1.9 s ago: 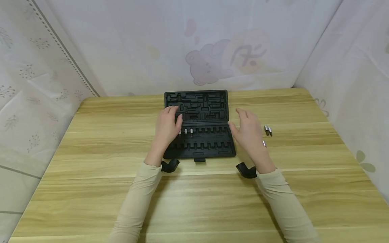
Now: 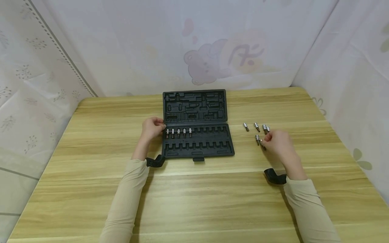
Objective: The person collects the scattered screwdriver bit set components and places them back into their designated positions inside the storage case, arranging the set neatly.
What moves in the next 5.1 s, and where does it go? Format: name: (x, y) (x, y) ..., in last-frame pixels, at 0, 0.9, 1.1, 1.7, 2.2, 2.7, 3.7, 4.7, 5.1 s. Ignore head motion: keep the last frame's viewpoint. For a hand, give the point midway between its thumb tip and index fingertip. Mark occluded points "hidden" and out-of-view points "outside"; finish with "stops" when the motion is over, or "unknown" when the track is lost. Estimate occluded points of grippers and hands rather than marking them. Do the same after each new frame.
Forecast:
silver screwdriver bit socket: (263, 144) (263, 142) (264, 140) (257, 136) (245, 133) (231, 127) (214, 126) (202, 124) (198, 125)
right hand: (271, 143) (271, 147) (272, 146) (267, 139) (254, 136) (240, 133) (224, 130) (210, 128) (206, 127)

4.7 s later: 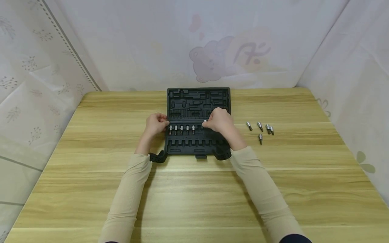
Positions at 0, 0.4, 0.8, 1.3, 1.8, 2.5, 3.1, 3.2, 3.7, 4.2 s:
silver screwdriver bit socket: (205, 122) (201, 122) (201, 125) (200, 128) stops
right hand: (214, 126) (210, 125) (207, 128) (206, 129) (207, 126) (210, 121) (208, 126) stops

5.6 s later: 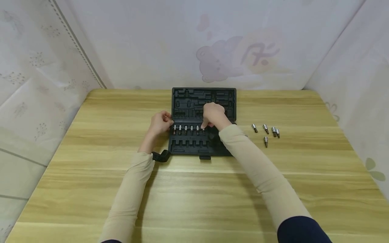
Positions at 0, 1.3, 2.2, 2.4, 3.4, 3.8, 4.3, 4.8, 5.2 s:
right hand: (211, 123) (224, 120) (244, 119) (249, 120) (271, 130) (276, 137) (275, 140) (274, 140) (269, 138)

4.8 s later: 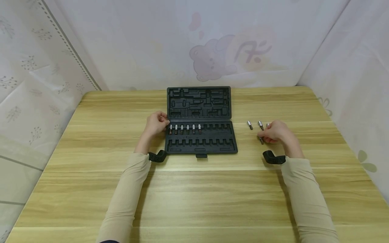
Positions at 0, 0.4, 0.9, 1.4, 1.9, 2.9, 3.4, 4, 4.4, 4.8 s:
silver screwdriver bit socket: (261, 138) (256, 136) (248, 134) (237, 130) (228, 128) (209, 127) (206, 127) stops
right hand: (269, 137) (264, 135) (257, 132) (245, 129) (235, 127) (216, 124) (214, 127) (214, 125) (215, 120) (215, 121)

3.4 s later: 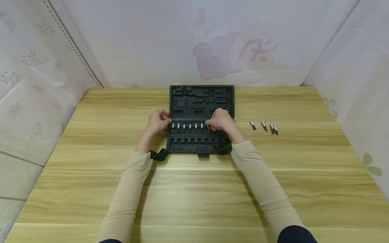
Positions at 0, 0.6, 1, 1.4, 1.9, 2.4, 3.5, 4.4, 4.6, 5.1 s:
right hand: (217, 126) (217, 125) (218, 119) (217, 121) (217, 123) (215, 126) (232, 121) (252, 119) (257, 120) (267, 121)

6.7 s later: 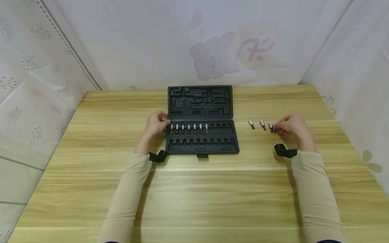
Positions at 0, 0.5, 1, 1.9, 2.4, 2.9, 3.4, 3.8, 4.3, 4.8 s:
silver screwdriver bit socket: (275, 129) (276, 130) (275, 129) (255, 125) (244, 124) (236, 123) (232, 123) (228, 124) (221, 125) (216, 126)
right hand: (283, 127) (284, 129) (282, 128) (263, 123) (252, 122) (245, 121) (240, 120) (235, 121) (228, 122) (223, 124)

